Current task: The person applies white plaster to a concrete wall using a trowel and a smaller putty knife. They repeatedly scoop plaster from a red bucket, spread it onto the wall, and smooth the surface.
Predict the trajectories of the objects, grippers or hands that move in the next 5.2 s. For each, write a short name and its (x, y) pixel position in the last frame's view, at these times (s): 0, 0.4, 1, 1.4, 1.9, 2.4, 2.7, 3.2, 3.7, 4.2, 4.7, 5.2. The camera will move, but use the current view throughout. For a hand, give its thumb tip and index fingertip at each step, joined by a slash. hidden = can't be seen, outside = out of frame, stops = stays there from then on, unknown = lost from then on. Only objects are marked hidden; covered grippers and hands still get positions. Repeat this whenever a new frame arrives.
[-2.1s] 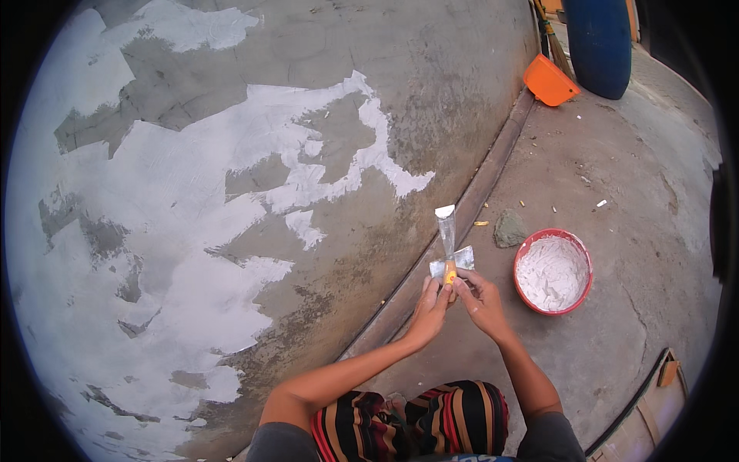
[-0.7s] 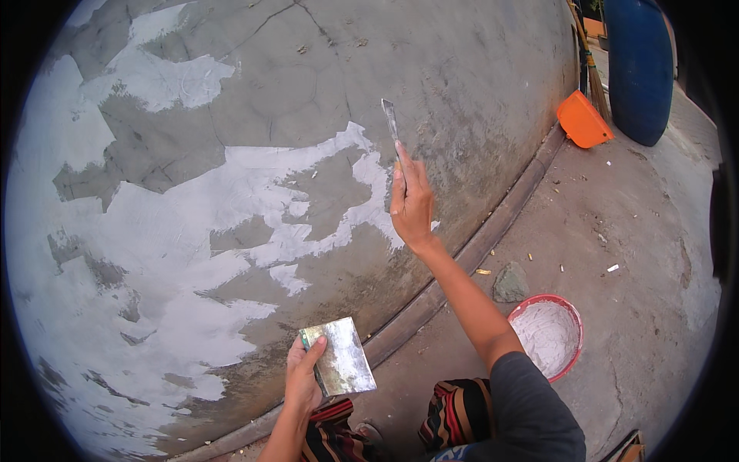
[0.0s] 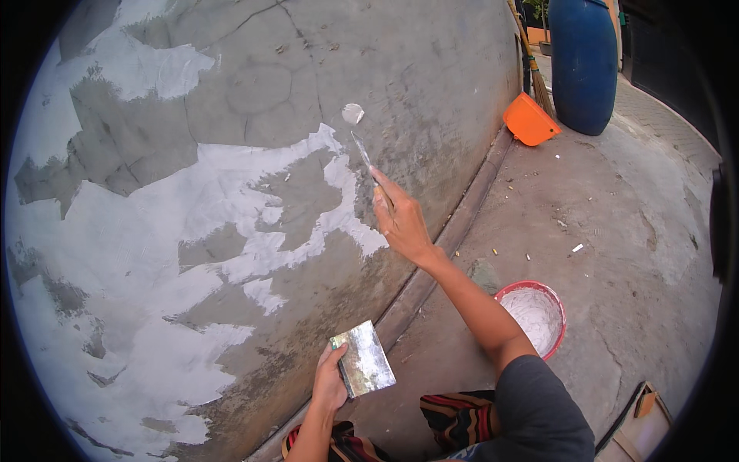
narrow putty knife with yellow handle: (369, 165) (377, 131) (361, 146) (360, 137) (368, 125) (349, 167) (368, 144) (368, 148) (377, 131) (379, 149) (382, 141) (377, 156)
wide flat metal scraper trowel: (363, 359) (376, 361) (372, 367) (377, 368) (378, 368) (378, 371) (377, 372) (378, 374) stops
left hand: (344, 345)/(349, 337) (358, 349)/(359, 339) (357, 355)/(355, 343) (360, 355)/(359, 343) (364, 356)/(363, 343) (363, 357)/(362, 345) (365, 358)/(365, 346) stops
right hand: (377, 193)/(375, 163) (384, 149)/(381, 131) (367, 167)/(363, 146) (356, 167)/(357, 142) (373, 150)/(371, 131) (352, 195)/(349, 167) (376, 173)/(370, 149) (372, 177)/(369, 153) (387, 162)/(381, 140) (382, 176)/(378, 153) (391, 171)/(385, 146) (380, 184)/(378, 159)

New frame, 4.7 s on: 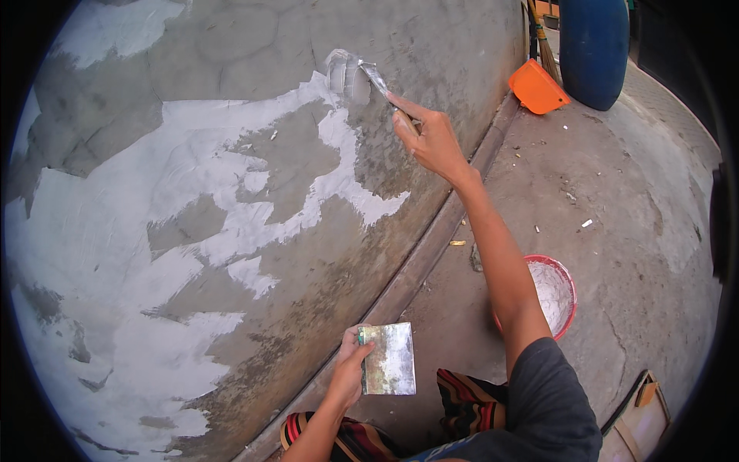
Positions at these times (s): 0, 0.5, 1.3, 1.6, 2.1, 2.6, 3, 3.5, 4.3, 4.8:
narrow putty knife with yellow handle: (387, 94) (380, 112) (386, 107) (370, 117) (359, 135) (358, 114) (351, 127) (373, 88) (384, 77) (383, 84)
left hand: (373, 344)/(371, 329) (375, 345)/(373, 329) (376, 345)/(373, 331) (376, 344)/(373, 330) (372, 346)/(364, 328) (371, 348)/(366, 325) (370, 343)/(379, 332) (373, 343)/(381, 329) (379, 342)/(387, 327) (381, 343)/(389, 328)
right hand: (397, 127)/(390, 100) (384, 143)/(381, 115) (400, 134)/(391, 109) (383, 139)/(374, 115) (375, 156)/(366, 129) (374, 136)/(367, 109) (374, 140)/(364, 118) (390, 109)/(381, 87) (394, 106)/(386, 86) (386, 116)/(383, 90)

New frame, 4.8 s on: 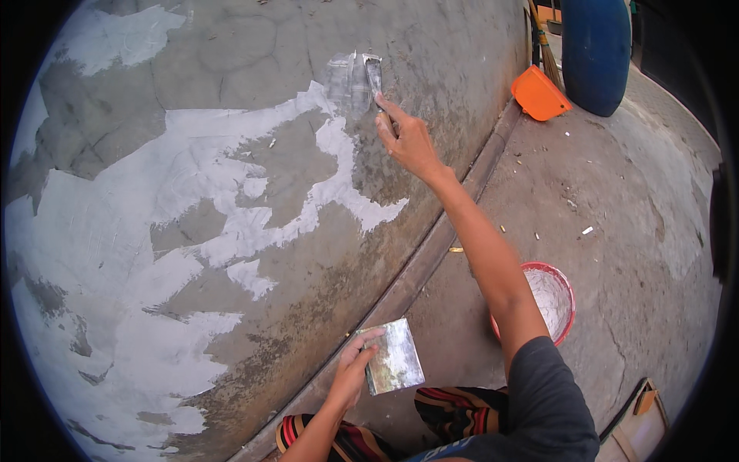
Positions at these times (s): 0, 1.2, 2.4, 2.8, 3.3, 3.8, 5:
narrow putty knife with yellow handle: (378, 94) (387, 128) (383, 135) (388, 95) (398, 86) (388, 104) (354, 197)
right hand: (380, 125)/(378, 100) (404, 142)/(395, 120) (394, 156)/(385, 134) (391, 120)/(385, 99) (404, 109)/(395, 89) (394, 129)/(386, 107) (357, 201)/(353, 174)

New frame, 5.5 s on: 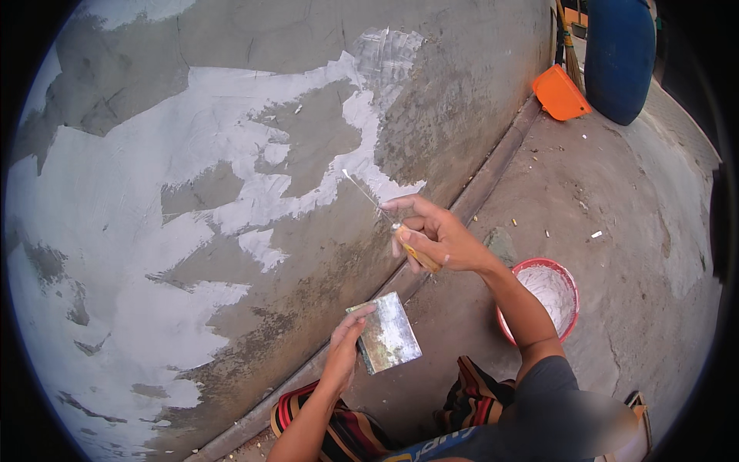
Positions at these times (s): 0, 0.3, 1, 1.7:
narrow putty knife with yellow handle: (388, 217) (380, 274) (414, 288) (401, 287)
wide flat metal scraper trowel: (385, 333) (360, 310) (339, 307) (341, 305)
left hand: (362, 322)/(373, 308) (345, 312)/(334, 292) (323, 297)/(330, 294) (333, 315)/(351, 298)
right hand: (402, 235)/(382, 209) (399, 285)/(383, 268) (427, 291)/(413, 282) (415, 282)/(414, 291)

